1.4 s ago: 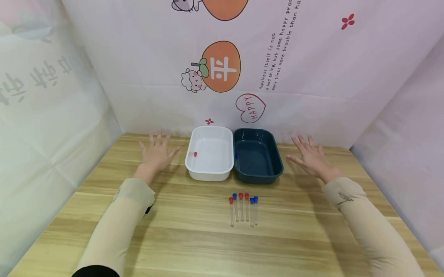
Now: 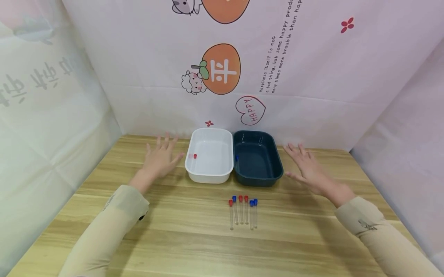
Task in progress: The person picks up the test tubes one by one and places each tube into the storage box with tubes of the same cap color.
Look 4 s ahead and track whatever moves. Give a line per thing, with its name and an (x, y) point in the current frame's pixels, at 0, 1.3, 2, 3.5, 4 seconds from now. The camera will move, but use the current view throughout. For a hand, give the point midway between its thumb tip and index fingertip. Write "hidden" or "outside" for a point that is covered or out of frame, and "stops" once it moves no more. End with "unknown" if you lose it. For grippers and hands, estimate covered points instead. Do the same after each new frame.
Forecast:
left hand: (184, 144) (195, 149) (198, 156) unknown
right hand: (289, 159) (267, 186) (261, 196) (257, 212) (257, 211)

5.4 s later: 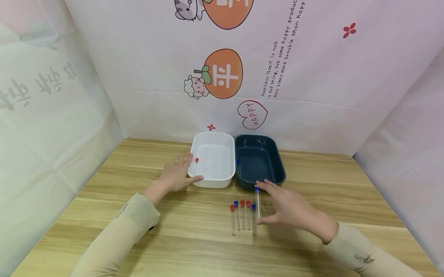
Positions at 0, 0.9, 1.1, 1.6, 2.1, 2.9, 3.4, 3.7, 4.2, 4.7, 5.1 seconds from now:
blue-capped clear test tube: (258, 204) (263, 180) (261, 176) (258, 169) (256, 167) (248, 167) (244, 168) stops
right hand: (261, 202) (265, 179) (264, 175) (261, 168) (259, 166) (251, 166) (247, 168) stops

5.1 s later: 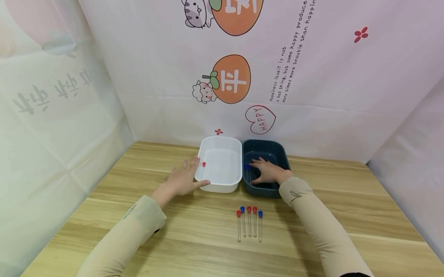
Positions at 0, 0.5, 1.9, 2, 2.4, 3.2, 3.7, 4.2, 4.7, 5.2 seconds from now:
right hand: (254, 174) (253, 174) (262, 162) (264, 161) (272, 163) (290, 175) (293, 193) (282, 208) (272, 215) (266, 223)

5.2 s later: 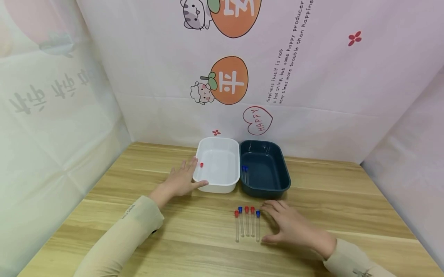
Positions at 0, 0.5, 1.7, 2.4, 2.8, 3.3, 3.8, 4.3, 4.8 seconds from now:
blue-capped clear test tube: (258, 226) (258, 225) (259, 220) (263, 208) (266, 195) (267, 186) (262, 182) (260, 176) (259, 173)
right hand: (264, 222) (260, 223) (263, 219) (267, 206) (269, 194) (270, 185) (265, 182) (263, 176) (263, 172)

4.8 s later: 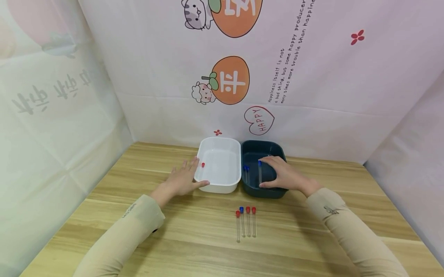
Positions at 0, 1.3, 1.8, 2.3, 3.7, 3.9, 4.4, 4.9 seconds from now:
blue-capped clear test tube: (260, 173) (254, 173) (253, 173) stops
right hand: (264, 173) (258, 173) (258, 173) (257, 175) (255, 174) (254, 171) (253, 169) (254, 176)

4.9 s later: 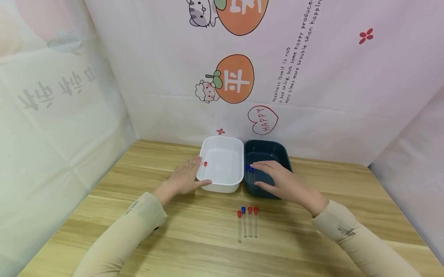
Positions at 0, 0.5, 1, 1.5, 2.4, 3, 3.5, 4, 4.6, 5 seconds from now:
red-capped clear test tube: (256, 222) (256, 222) (256, 222) (256, 222) (257, 223) (257, 223) (256, 222) (256, 215) (254, 194) (246, 190)
right hand: (258, 176) (261, 191) (263, 207) (263, 220) (260, 222) (259, 221) (258, 219) (259, 212) (259, 192) (250, 187)

